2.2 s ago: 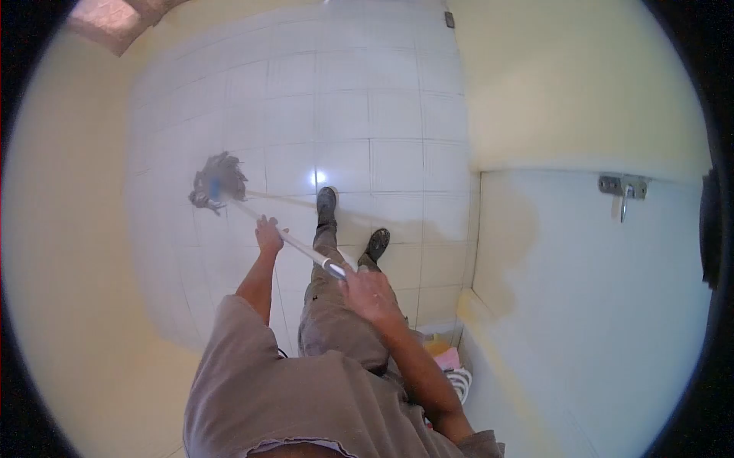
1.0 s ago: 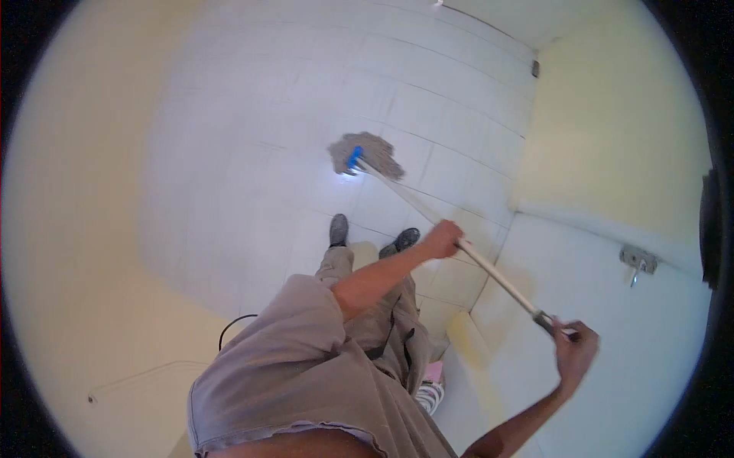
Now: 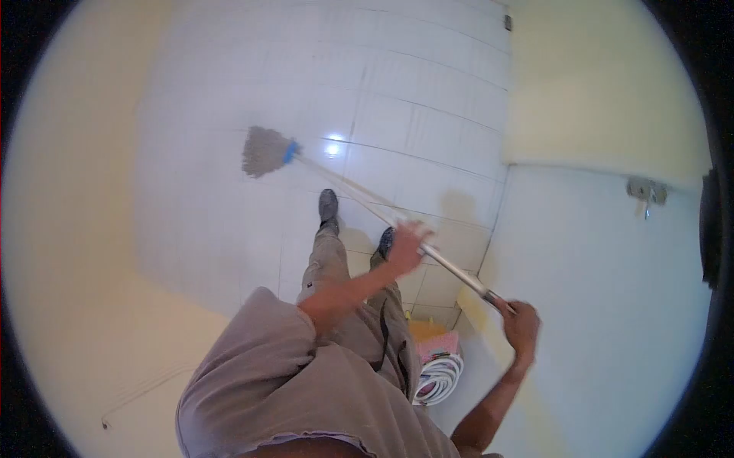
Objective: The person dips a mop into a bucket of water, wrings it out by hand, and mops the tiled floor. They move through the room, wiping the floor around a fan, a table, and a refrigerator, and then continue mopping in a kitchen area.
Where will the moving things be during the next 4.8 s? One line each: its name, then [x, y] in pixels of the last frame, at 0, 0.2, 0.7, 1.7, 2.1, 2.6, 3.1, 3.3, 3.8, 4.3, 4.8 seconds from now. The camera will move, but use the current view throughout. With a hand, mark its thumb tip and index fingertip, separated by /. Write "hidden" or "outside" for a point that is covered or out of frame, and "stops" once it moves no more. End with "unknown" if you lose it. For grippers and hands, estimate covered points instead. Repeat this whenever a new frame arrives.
string mop with white handle: [373, 208] [479, 257] [507, 255] [197, 197] [370, 312] [297, 260] [121, 221] [115, 250] [146, 287] [180, 310] [126, 288]
left hand: [431, 252]/[433, 234] [515, 320]/[524, 306] [530, 296]/[532, 289] [257, 224]/[244, 207] [420, 381]/[431, 370] [340, 304]/[339, 297] [152, 205]/[145, 201] [141, 239]/[134, 237] [173, 280]/[170, 282] [214, 313]/[213, 310] [147, 286]/[142, 283]
right hand: [500, 301]/[508, 308] [568, 380]/[564, 393] [596, 376]/[588, 400] [268, 250]/[271, 236] outside [409, 442]/[418, 453] [115, 236]/[118, 223] [116, 254]/[118, 249] [160, 296]/[161, 285] [176, 343]/[180, 325] [145, 292]/[144, 282]

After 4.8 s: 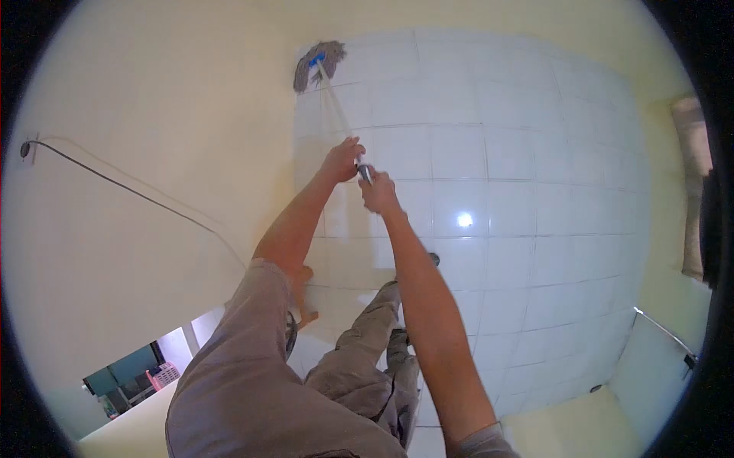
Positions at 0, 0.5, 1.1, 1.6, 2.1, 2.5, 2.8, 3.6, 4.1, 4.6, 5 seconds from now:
string mop with white handle: [339, 112] [367, 231] [423, 373] [445, 191] [503, 378] [511, 427] [534, 356] [480, 312] [491, 367] [621, 249] [539, 319]
left hand: [359, 165]/[361, 152] [398, 274]/[396, 263] [430, 398]/[438, 394] [432, 220]/[436, 193] [476, 426]/[479, 429] [477, 452]/[480, 450] [504, 385]/[507, 382] [446, 353]/[450, 349] [471, 406]/[484, 399] [422, 312]/[426, 302] [345, 328]/[342, 325]
right hand: [362, 183]/[372, 169] [436, 350]/[441, 324] outside [452, 320]/[464, 302] outside outside outside outside outside [591, 297]/[580, 305] [453, 406]/[446, 407]

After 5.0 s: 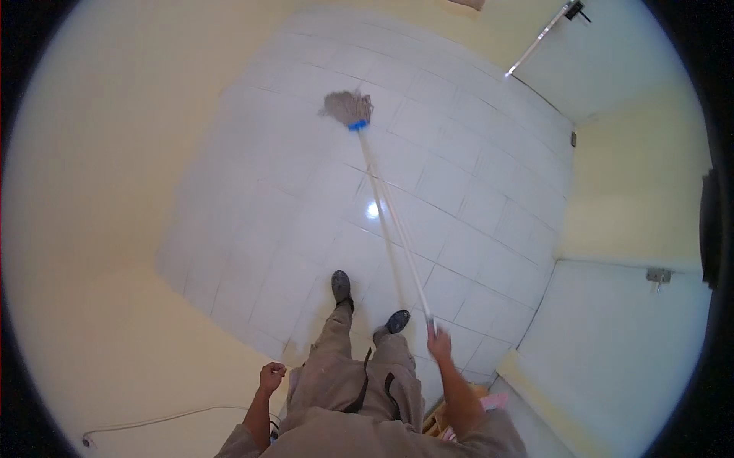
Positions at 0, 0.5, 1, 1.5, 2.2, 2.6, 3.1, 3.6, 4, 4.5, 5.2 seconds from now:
string mop with white handle: [392, 213] [421, 339] [480, 187] [470, 273] [441, 335] [337, 319] [475, 391] [554, 410] [532, 427] [527, 431] [484, 404]
left hand: [285, 369]/[283, 369] [306, 334]/[306, 333] [313, 345]/[312, 342] [453, 366]/[472, 351] [464, 364]/[469, 361] [347, 312]/[338, 311] [487, 394]/[483, 392] [540, 410]/[542, 404] [511, 436]/[516, 433] [501, 447]/[504, 445] [455, 391]/[458, 385]
right hand: [429, 327]/[435, 331] [427, 448]/[427, 454] [470, 255]/[476, 254] [452, 370]/[458, 363] [539, 423]/[535, 418] [420, 366]/[412, 368] [547, 448]/[540, 450] outside outside outside [527, 432]/[527, 431]

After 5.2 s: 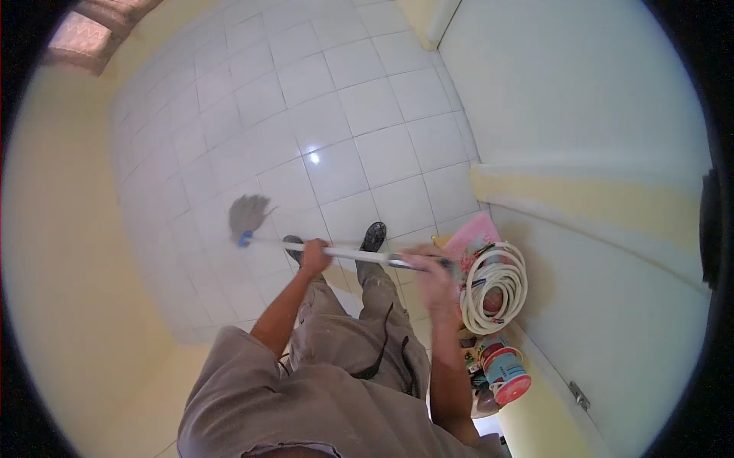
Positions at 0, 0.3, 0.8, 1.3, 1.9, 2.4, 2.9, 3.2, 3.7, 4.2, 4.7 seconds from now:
string mop with white handle: [330, 251] [343, 244] [506, 237] [365, 282] [275, 299] [468, 289] [433, 329] [344, 330] [467, 351] [467, 374] [348, 368]
left hand: [332, 256]/[330, 248] [345, 249]/[343, 242] [523, 244]/[519, 238] [408, 281]/[409, 272] [301, 275]/[296, 274] [494, 269]/[487, 262] [452, 322]/[454, 312] [352, 312]/[349, 308] [471, 314]/[464, 308] [473, 337]/[473, 327] [344, 343]/[343, 336]
right hand: [422, 261]/[417, 259] [458, 256]/[448, 263] [608, 354]/[597, 365] [544, 400]/[534, 401] [357, 372]/[355, 370] [507, 430]/[506, 437] [550, 444]/[542, 447] [431, 378]/[433, 374] [567, 430]/[554, 431] outside [413, 419]/[413, 422]

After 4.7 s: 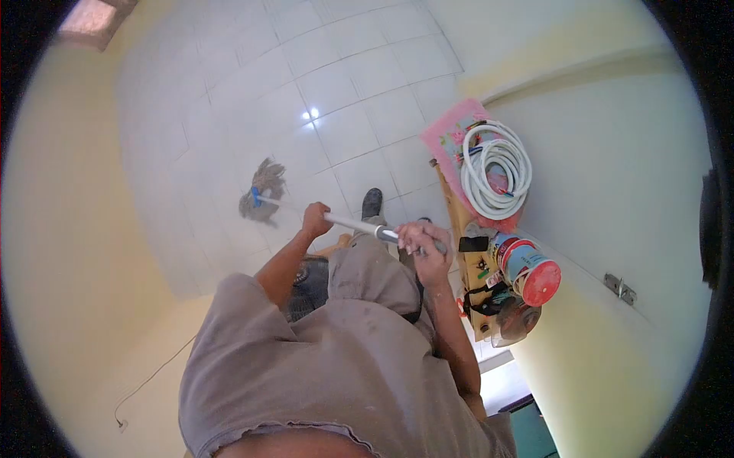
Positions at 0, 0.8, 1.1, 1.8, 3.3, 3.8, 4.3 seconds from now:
string mop with white handle: [330, 216] [482, 307] [439, 299] [466, 348] [440, 391] [445, 443] [444, 428]
left hand: [333, 220]/[331, 211] [465, 296]/[469, 289] [421, 276]/[415, 270] [455, 356]/[458, 350] [427, 361]/[427, 357] [429, 438]/[429, 436] [430, 410]/[431, 406]
right hand: [415, 239]/[416, 248] [533, 388]/[524, 391] [485, 370]/[479, 365] [496, 438]/[490, 439] [443, 439]/[441, 436] outside outside

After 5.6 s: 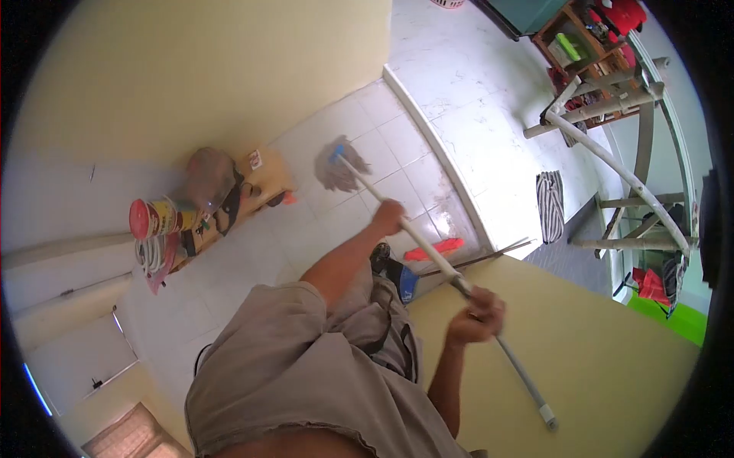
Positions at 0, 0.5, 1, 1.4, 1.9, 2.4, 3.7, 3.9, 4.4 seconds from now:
string mop with white handle: [400, 220] [450, 201] [479, 159] [476, 123] [541, 169] [499, 112] [436, 117] [411, 117] [489, 119]
left hand: [403, 223]/[398, 218] [455, 220]/[447, 217] [471, 190]/[472, 187] [464, 150]/[463, 146] [530, 205]/[529, 203] [476, 132]/[472, 128] [417, 141]/[411, 137] [387, 139]/[379, 132] [464, 140]/[461, 138]
right hand: [497, 305]/[482, 306] [563, 284]/[551, 291] [591, 250]/[580, 247] [566, 183]/[556, 186] [654, 246]/[647, 255] [577, 153]/[573, 157] [537, 136]/[532, 142] [490, 111]/[490, 117] [573, 127]/[571, 137]

